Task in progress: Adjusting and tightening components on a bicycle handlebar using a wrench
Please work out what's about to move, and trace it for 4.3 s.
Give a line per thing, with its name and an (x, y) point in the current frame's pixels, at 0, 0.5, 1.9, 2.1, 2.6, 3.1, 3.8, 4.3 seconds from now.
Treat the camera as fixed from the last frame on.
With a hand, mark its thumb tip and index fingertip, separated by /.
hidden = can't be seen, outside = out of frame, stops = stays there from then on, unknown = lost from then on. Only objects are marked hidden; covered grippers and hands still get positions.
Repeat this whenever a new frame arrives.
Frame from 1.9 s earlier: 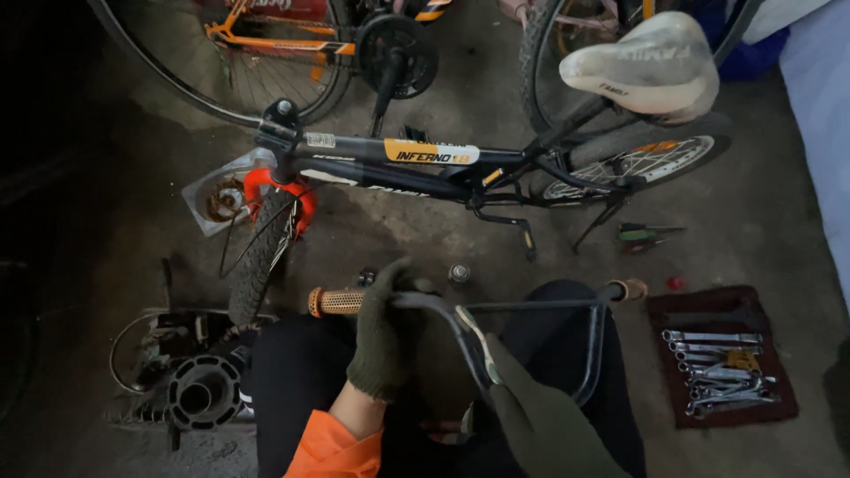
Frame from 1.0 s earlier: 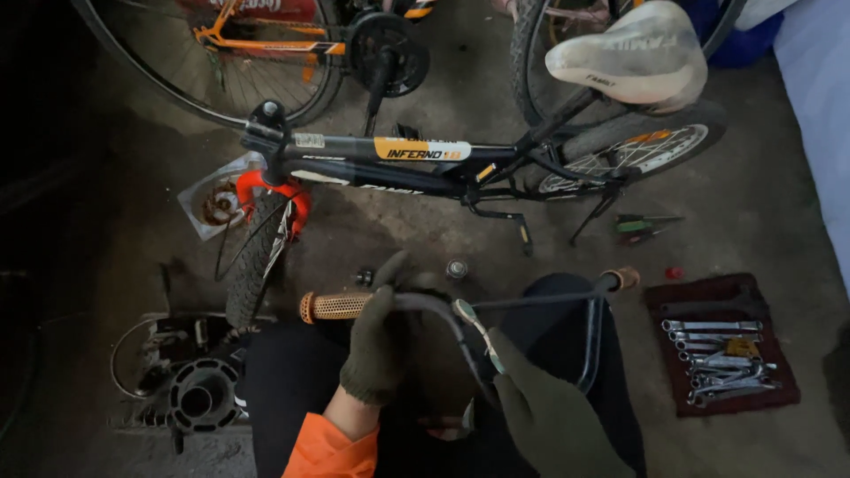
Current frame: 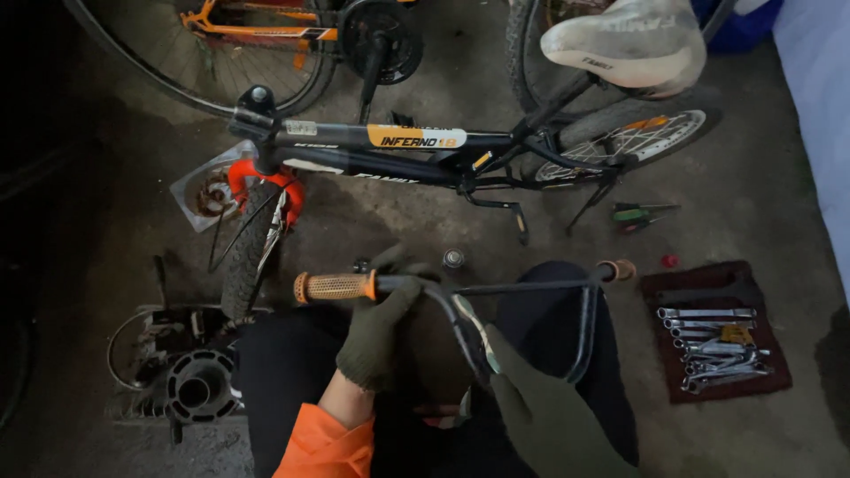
black handlebar with orange grips: (491, 289) (495, 288) (489, 286) (492, 283) (495, 282) (490, 283) (506, 299) (496, 295)
white and green toothbrush: (481, 331) (483, 336) (491, 338) (491, 321) (493, 348) (488, 335) (490, 349) (485, 352)
left hand: (411, 292)/(402, 250) (412, 291)/(405, 248) (408, 277)/(403, 247) (412, 276)/(407, 245) (415, 278)/(408, 241) (412, 285)/(404, 249) (438, 287)/(455, 264) (433, 281)/(450, 258)
right hand: (498, 388)/(491, 328) (502, 392)/(492, 332) (527, 376)/(511, 337) (512, 376)/(504, 324) (512, 388)/(499, 340) (511, 372)/(493, 333) (512, 379)/(492, 347) (504, 381)/(488, 350)

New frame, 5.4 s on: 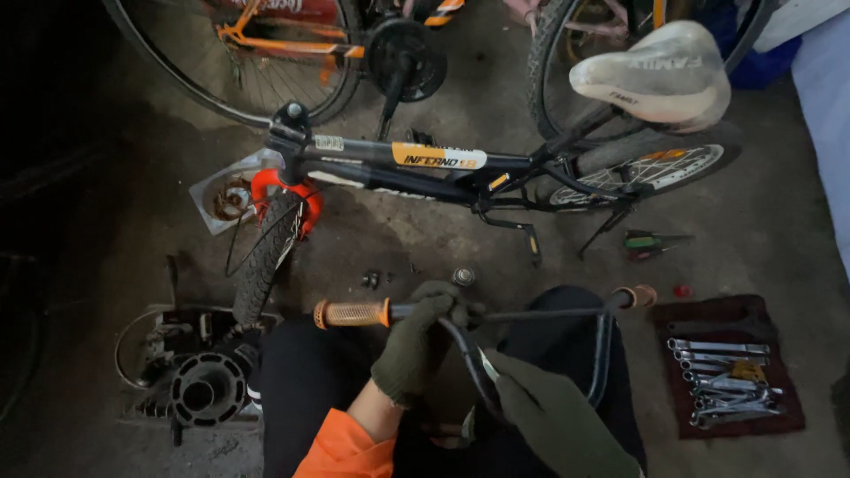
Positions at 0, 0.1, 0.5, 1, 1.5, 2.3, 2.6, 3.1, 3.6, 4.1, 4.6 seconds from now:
white and green toothbrush: (489, 366) (490, 372) (488, 371) (491, 366) (495, 367) (501, 367) (513, 360) (498, 343) (489, 344) (482, 339) (485, 337)
left hand: (441, 304)/(454, 292) (438, 302)/(452, 290) (442, 305)/(454, 293) (443, 304)/(458, 292) (444, 301)/(459, 289) (438, 295)/(456, 267) (442, 297)/(460, 266) (441, 297)/(459, 266) (441, 303)/(460, 272) stops
right hand: (505, 390)/(489, 359) (507, 397)/(491, 366) (506, 395)/(489, 365) (507, 390)/(485, 361) (516, 397)/(497, 368) (515, 403)/(510, 365) (524, 403)/(520, 365) (510, 383)/(500, 342) (509, 395)/(499, 351) (503, 393)/(490, 344) (505, 390)/(494, 345)

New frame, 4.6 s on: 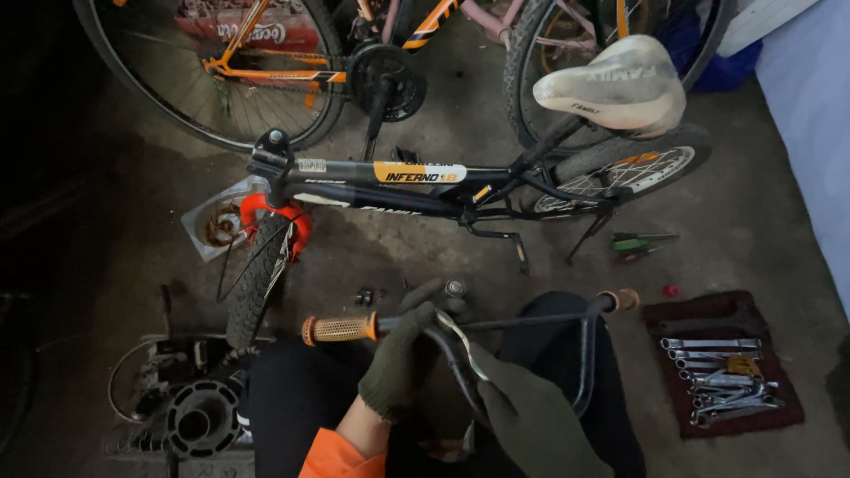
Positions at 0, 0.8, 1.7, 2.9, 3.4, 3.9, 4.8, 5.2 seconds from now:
black handlebar with orange grips: (494, 324) (495, 322) (489, 320) (485, 320) (485, 320) (486, 317) (480, 317) (477, 320)
left hand: (424, 314)/(441, 282) (423, 315)/(441, 283) (418, 313)/(434, 280) (412, 310)/(429, 279) stops
right hand: (488, 395)/(475, 351) (490, 399)/(477, 354) (479, 389)/(466, 348) (492, 409)/(481, 369) (493, 412)/(480, 370) (495, 408)/(484, 367) (492, 410)/(481, 367) (488, 412)/(476, 366)

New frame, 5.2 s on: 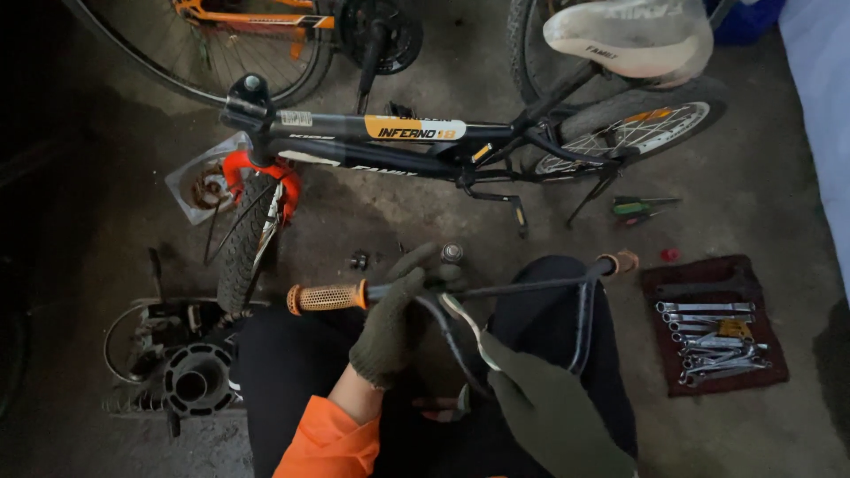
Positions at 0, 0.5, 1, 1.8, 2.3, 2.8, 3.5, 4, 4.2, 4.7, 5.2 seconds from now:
black handlebar with orange grips: (487, 291) (489, 289) (492, 289) (491, 292) (496, 289) (503, 288) (485, 262) (479, 256) (478, 262) (473, 260) (470, 254)
white and green toothbrush: (475, 329) (484, 342) (488, 341) (491, 344) (481, 327) (478, 336) (479, 333) (489, 320) (481, 330) (491, 341) (505, 340)
left hand: (415, 279)/(435, 247) (414, 278)/(430, 247) (418, 280)/(435, 246) (428, 284)/(456, 251) (422, 275)/(454, 252) (434, 281)/(466, 274) (426, 274)/(459, 265) (437, 293)/(464, 275) (439, 294)/(468, 272) (441, 293)/(464, 273) (440, 288)/(462, 265)
right hand: (496, 384)/(484, 338) (505, 400)/(496, 355) (512, 398)/(498, 357) (525, 385)/(500, 352) (505, 382)/(494, 338) (501, 384)/(491, 342) (507, 384)/(492, 340) (499, 376)/(499, 334) (489, 387)/(488, 345) (501, 399)/(500, 357) (511, 396)/(515, 352)

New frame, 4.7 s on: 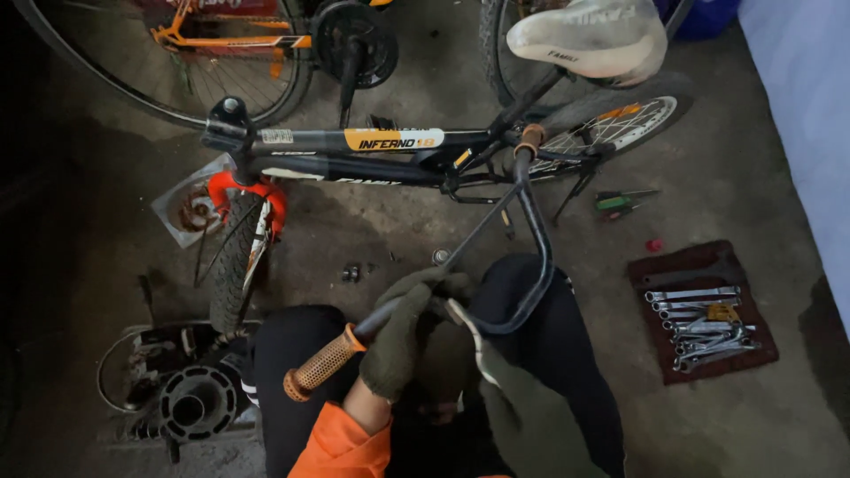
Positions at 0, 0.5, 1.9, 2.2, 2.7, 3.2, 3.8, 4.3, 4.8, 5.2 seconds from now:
black handlebar with orange grips: (452, 258) (448, 252) (451, 255) (449, 251) (452, 250) (452, 253) (453, 260) (448, 262) (442, 264) (453, 277)
white and green toothbrush: (475, 337) (490, 335) (463, 361) (513, 340) (495, 338) (500, 341) (528, 345) (527, 335) (519, 327) (535, 332)
left hand: (421, 293)/(443, 271) (421, 288)/(440, 264) (423, 284)/(448, 264) (425, 285)/(448, 264) (423, 285)/(446, 266) (423, 293)/(445, 275) (424, 291)/(447, 275) (437, 291)/(454, 286) (443, 282)/(460, 280) (469, 309)/(480, 298)
right hand: (488, 393)/(484, 352) (499, 390)/(500, 347) (477, 412)/(469, 375) (514, 389)/(520, 354) (504, 395)/(502, 366) (507, 395)/(514, 359) (531, 402)/(532, 366) (534, 391)/(537, 352) (527, 387)/(525, 350) (537, 390)/(539, 353)

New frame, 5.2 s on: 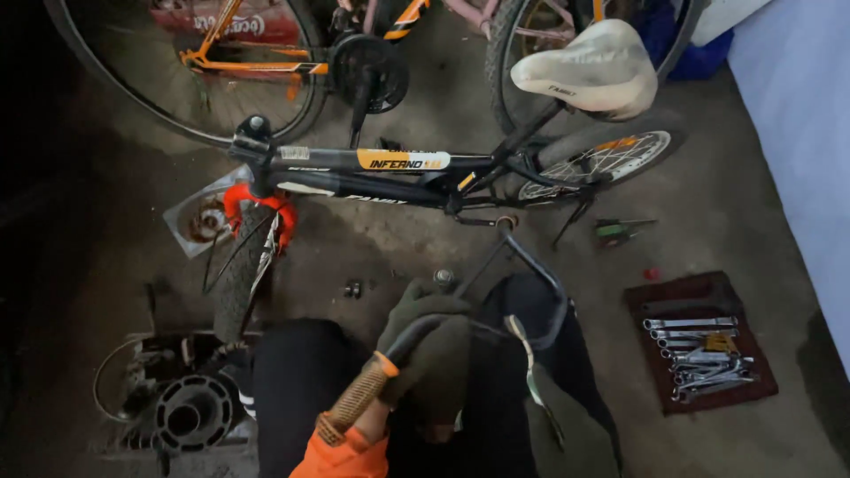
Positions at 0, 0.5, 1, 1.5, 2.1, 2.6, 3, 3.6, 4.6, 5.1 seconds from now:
black handlebar with orange grips: (454, 296) (466, 297) (491, 275) (490, 341) (491, 346) (492, 343) (492, 344) (493, 350) (441, 323) (435, 310)
white and green toothbrush: (529, 356) (534, 337) (571, 274) (484, 304) (474, 328) (490, 313) (491, 319) (544, 291) (494, 287) (487, 283)
left hand: (469, 326)/(479, 316) (482, 324)/(484, 302) (457, 276)/(467, 260) (440, 317)/(448, 292) (435, 312)/(455, 300) (440, 315)/(459, 301) (437, 314)/(454, 300) (435, 313)/(452, 303) (358, 306)/(360, 304) (350, 299)/(356, 296)
right hand: (530, 413)/(533, 376) (537, 386)/(544, 353) (585, 322)/(584, 283) (516, 339)/(510, 310) (509, 360)/(504, 328) (523, 349)/(518, 322) (525, 354)/(521, 334) (556, 333)/(560, 310) (502, 338)/(503, 321) (497, 339)/(498, 315)

